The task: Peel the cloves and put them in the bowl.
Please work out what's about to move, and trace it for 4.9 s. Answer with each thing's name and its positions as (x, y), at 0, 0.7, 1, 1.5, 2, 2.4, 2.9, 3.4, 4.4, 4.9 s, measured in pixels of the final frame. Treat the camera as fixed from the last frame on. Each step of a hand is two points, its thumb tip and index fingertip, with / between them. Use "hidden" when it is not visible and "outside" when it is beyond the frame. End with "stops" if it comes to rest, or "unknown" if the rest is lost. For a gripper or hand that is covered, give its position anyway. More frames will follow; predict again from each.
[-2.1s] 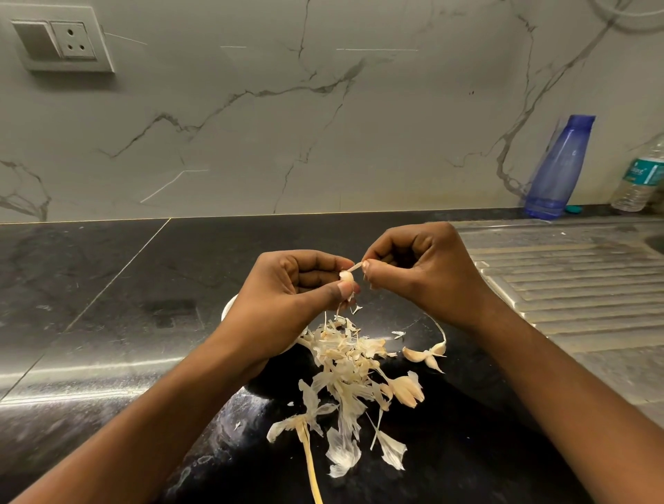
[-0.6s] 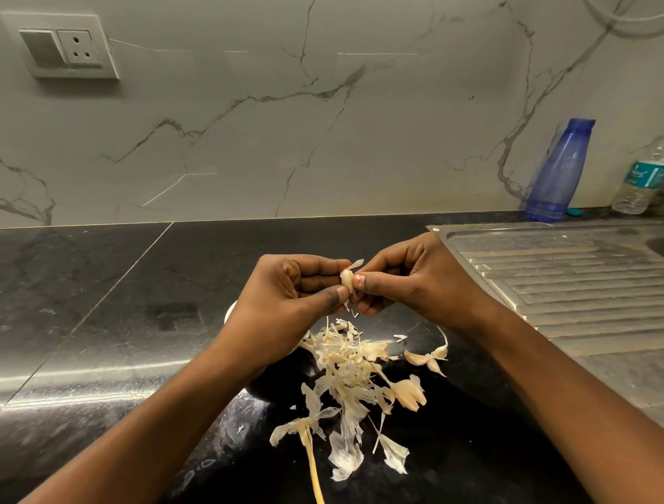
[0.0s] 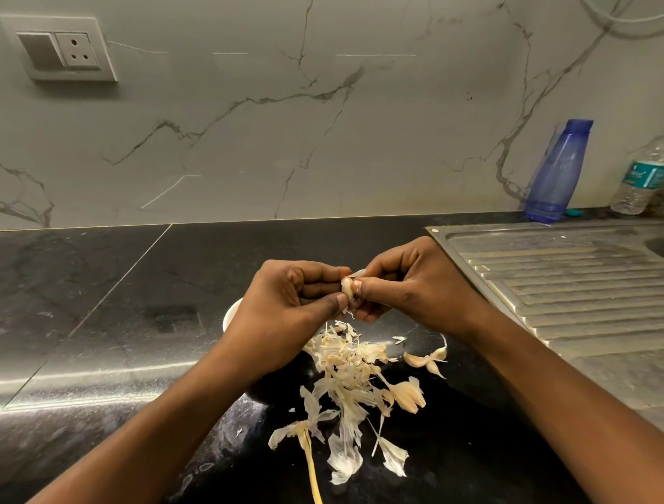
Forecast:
garlic clove: (349, 287) (348, 283) (346, 279) (343, 283) (342, 282) (342, 276) (342, 269) (345, 272) (348, 283) (346, 284)
left hand: (339, 302)/(349, 275) (338, 298)/(347, 269) (337, 293)/(348, 265) (342, 289)/(345, 271) (338, 290)/(346, 272) (335, 288)/(341, 268) (334, 282)/(343, 262) (332, 283)/(340, 260) (342, 293)/(344, 277) (337, 293)/(340, 278)
right hand: (357, 284)/(352, 284) (358, 276)/(349, 277) (359, 273)/(352, 274) (353, 278)/(348, 276) (362, 273)/(360, 274) (365, 269)/(360, 273) (363, 271)/(355, 271) (378, 264)/(371, 281) (365, 285)/(355, 287) (354, 281)/(351, 288)

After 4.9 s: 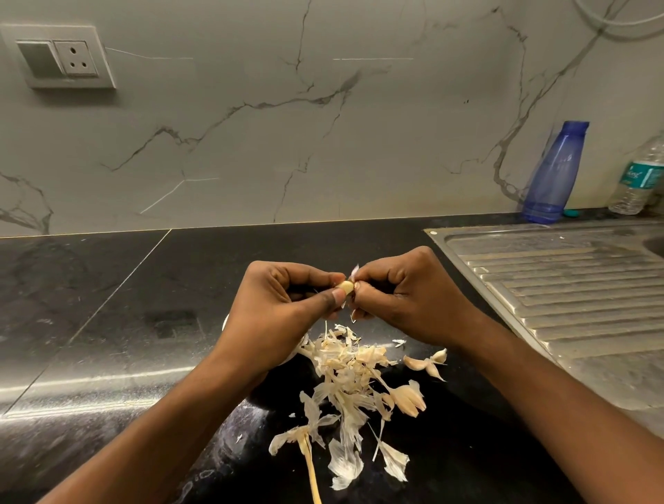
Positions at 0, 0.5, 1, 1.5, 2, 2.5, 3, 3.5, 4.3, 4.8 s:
garlic clove: (345, 288) (348, 283) (339, 292) (330, 270) (340, 275) (343, 285) (345, 286) (339, 286) (338, 282) (340, 276)
left hand: (336, 297)/(339, 281) (335, 289)/(340, 268) (346, 302)/(351, 280) (325, 278)/(335, 265) (334, 291)/(339, 266) (344, 305)/(338, 278) (346, 305)/(341, 279) (343, 303)/(332, 271) (330, 293)/(334, 271) (337, 286)/(334, 265)
right hand: (353, 285)/(350, 291) (361, 274)/(357, 283) (351, 287)/(349, 289) (365, 275)/(364, 288) (363, 299)/(376, 306) (363, 288)/(351, 270) (362, 285)/(355, 280) (357, 292)/(345, 273) (366, 293)/(360, 288) (356, 294)/(348, 280)

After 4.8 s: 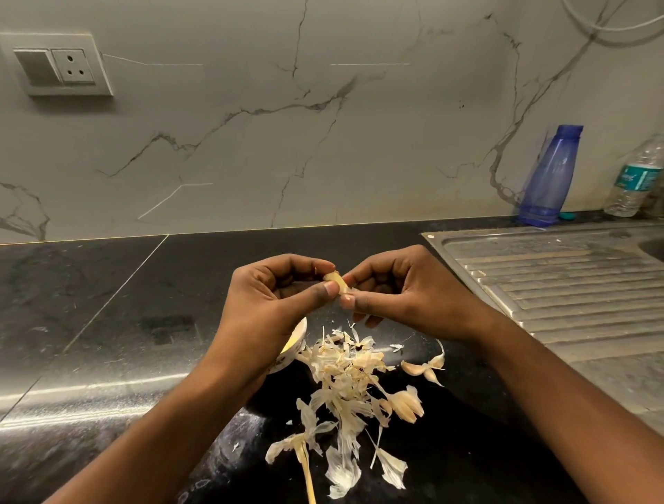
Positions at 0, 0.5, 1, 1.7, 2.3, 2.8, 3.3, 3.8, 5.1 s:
garlic clove: (336, 282) (333, 283) (325, 280) (277, 329) hidden hidden hidden hidden hidden
garlic clove: (413, 368) (413, 368) (413, 368) (413, 368) (410, 374) (356, 315) (345, 298) (338, 290) (336, 278)
left hand: (333, 292)/(330, 271) (322, 288)/(325, 269) (307, 291)/(318, 263) (277, 321)/(278, 312) (290, 302)/(285, 300) (339, 321)/(335, 307) (337, 311)/(335, 297) (334, 299)/(332, 287) (325, 290)/(331, 275)
right hand: (353, 300)/(345, 285) (355, 298)/(346, 296) (367, 293)/(362, 294) (363, 328)/(359, 324) (409, 379)/(408, 366) (368, 315)/(362, 310) (362, 300)/(347, 289) (356, 290)/(342, 283) (350, 283)/(345, 278)

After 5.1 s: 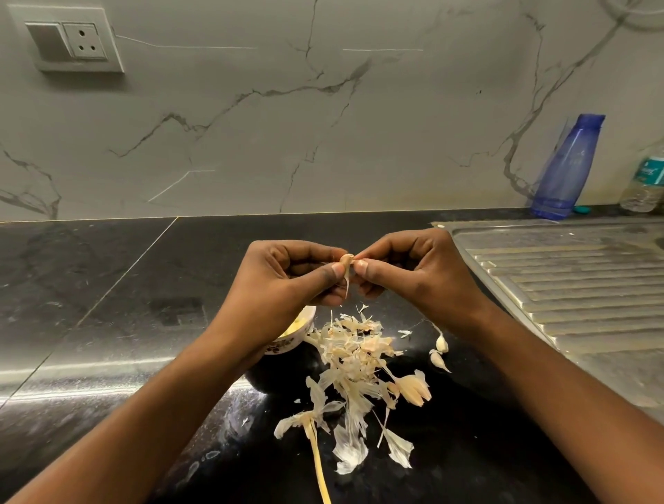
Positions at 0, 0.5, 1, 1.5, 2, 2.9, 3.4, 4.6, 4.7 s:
garlic clove: (348, 261) (346, 266) (350, 266) (347, 265) (347, 264) (335, 255) (349, 264) stops
left hand: (336, 272)/(342, 257) (337, 274)/(345, 258) (344, 276)/(349, 258) (347, 277)/(347, 260) (344, 276)/(349, 260) (328, 262)/(335, 244) (340, 271)/(340, 257) (338, 274)/(343, 262) (339, 275)/(344, 264)
right hand: (362, 267)/(356, 261) (363, 268)/(354, 265) (363, 262)/(357, 265) (358, 262)/(355, 260) (357, 263)/(353, 259) (375, 256)/(360, 266) (365, 264)/(357, 268) (359, 266)/(353, 265) (360, 266)/(353, 266)

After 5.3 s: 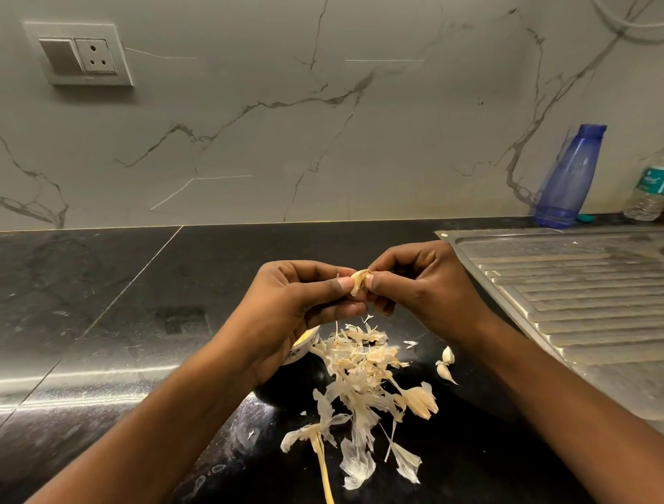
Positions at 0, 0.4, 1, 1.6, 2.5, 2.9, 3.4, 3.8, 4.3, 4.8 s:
left hand: (345, 290)/(355, 283) (341, 282)/(351, 274) (345, 290)/(351, 274) (353, 294)/(350, 281) (351, 292)/(360, 277) (349, 290)/(356, 267) (351, 293)/(357, 279) (348, 291)/(356, 274) (340, 279)/(352, 273) (345, 281)/(358, 285)
right hand: (369, 275)/(364, 279) (371, 272)/(368, 278) (382, 266)/(376, 283) (375, 304)/(367, 292) (381, 278)/(380, 282) (380, 275)/(375, 278) (377, 281)/(374, 282) (393, 268)/(392, 280) (377, 283)/(394, 305) (368, 300)/(359, 286)

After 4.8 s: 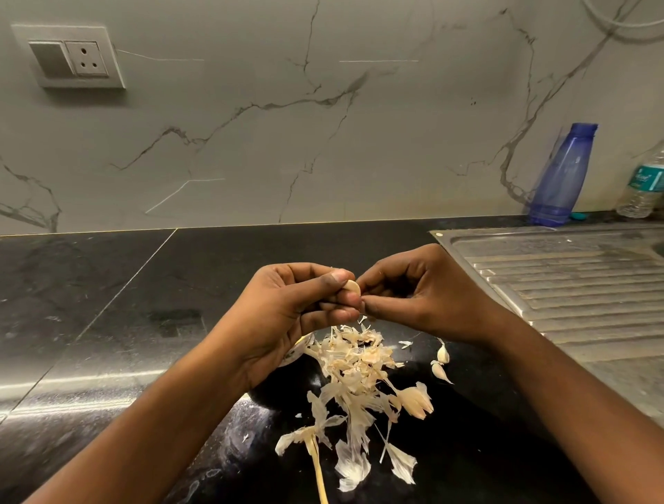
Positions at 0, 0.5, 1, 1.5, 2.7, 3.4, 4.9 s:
garlic clove: (352, 286) (352, 283) (346, 277) (346, 281) (345, 282) (333, 276) (290, 318)
left hand: (338, 282)/(351, 286) (339, 282)/(348, 282) (340, 286)/(343, 272) (340, 287)/(342, 275) (346, 292)/(348, 276) (326, 279)/(338, 263) (293, 310)/(284, 317)
right hand: (362, 301)/(353, 287) (365, 287)/(358, 274) (364, 289)/(355, 278) (362, 287)/(355, 289) (369, 285)/(367, 292) (383, 297)/(389, 314) (415, 400)/(403, 385)

